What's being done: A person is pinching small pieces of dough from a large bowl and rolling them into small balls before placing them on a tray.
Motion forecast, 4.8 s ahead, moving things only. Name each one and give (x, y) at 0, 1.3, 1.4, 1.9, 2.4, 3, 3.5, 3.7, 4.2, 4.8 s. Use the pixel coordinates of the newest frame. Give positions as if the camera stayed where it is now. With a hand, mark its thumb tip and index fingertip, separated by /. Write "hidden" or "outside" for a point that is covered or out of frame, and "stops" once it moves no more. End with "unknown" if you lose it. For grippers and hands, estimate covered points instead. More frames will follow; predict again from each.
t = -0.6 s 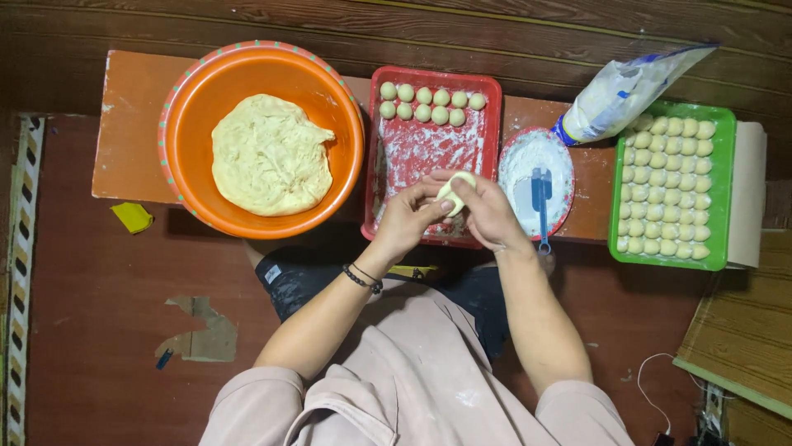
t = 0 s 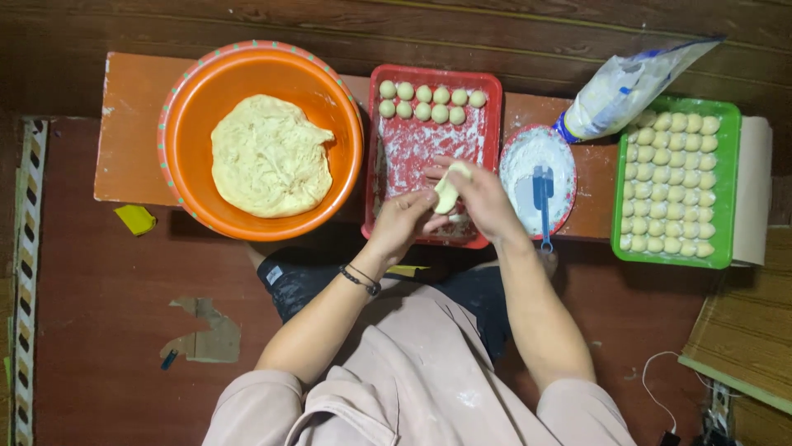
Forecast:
left hand: (438, 187)/(443, 185) (443, 204)/(438, 184) (443, 199)/(439, 183) (443, 195)/(444, 177) (443, 206)/(443, 187) (454, 202)/(459, 194) (450, 199)/(457, 188) (454, 210)/(458, 194) (445, 197)/(448, 184) (451, 208)/(445, 186)
right hand: (446, 176)/(433, 157) (445, 207)/(443, 188) (445, 206)/(444, 183) (454, 198)/(454, 176) (447, 207)/(446, 189) (455, 179)/(439, 165) (460, 170)/(437, 165) (466, 165)/(447, 163) (447, 207)/(441, 164) (448, 198)/(453, 179)

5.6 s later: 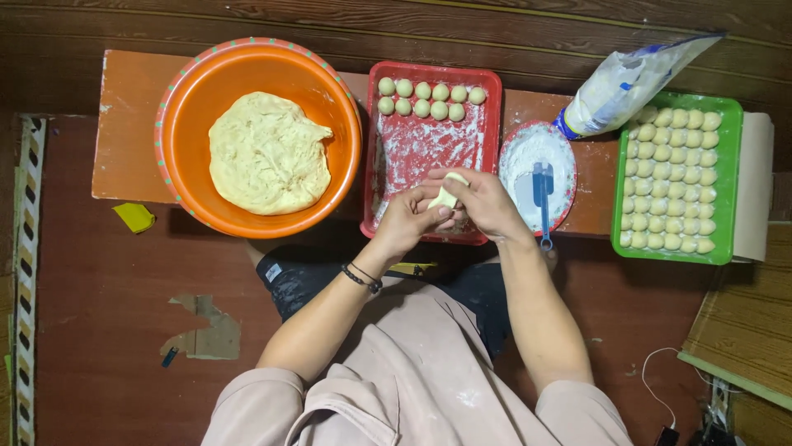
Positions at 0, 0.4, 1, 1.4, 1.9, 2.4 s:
left hand: (452, 207)/(450, 190) (449, 208)/(451, 189) (450, 206)/(453, 188) (442, 193)/(449, 182) (442, 208)/(433, 159) (438, 204)/(433, 192)
right hand: (443, 177)/(431, 167) (437, 187)/(430, 165) (461, 161)/(436, 163) (447, 179)/(439, 155) (448, 198)/(444, 182) (446, 202)/(446, 181)

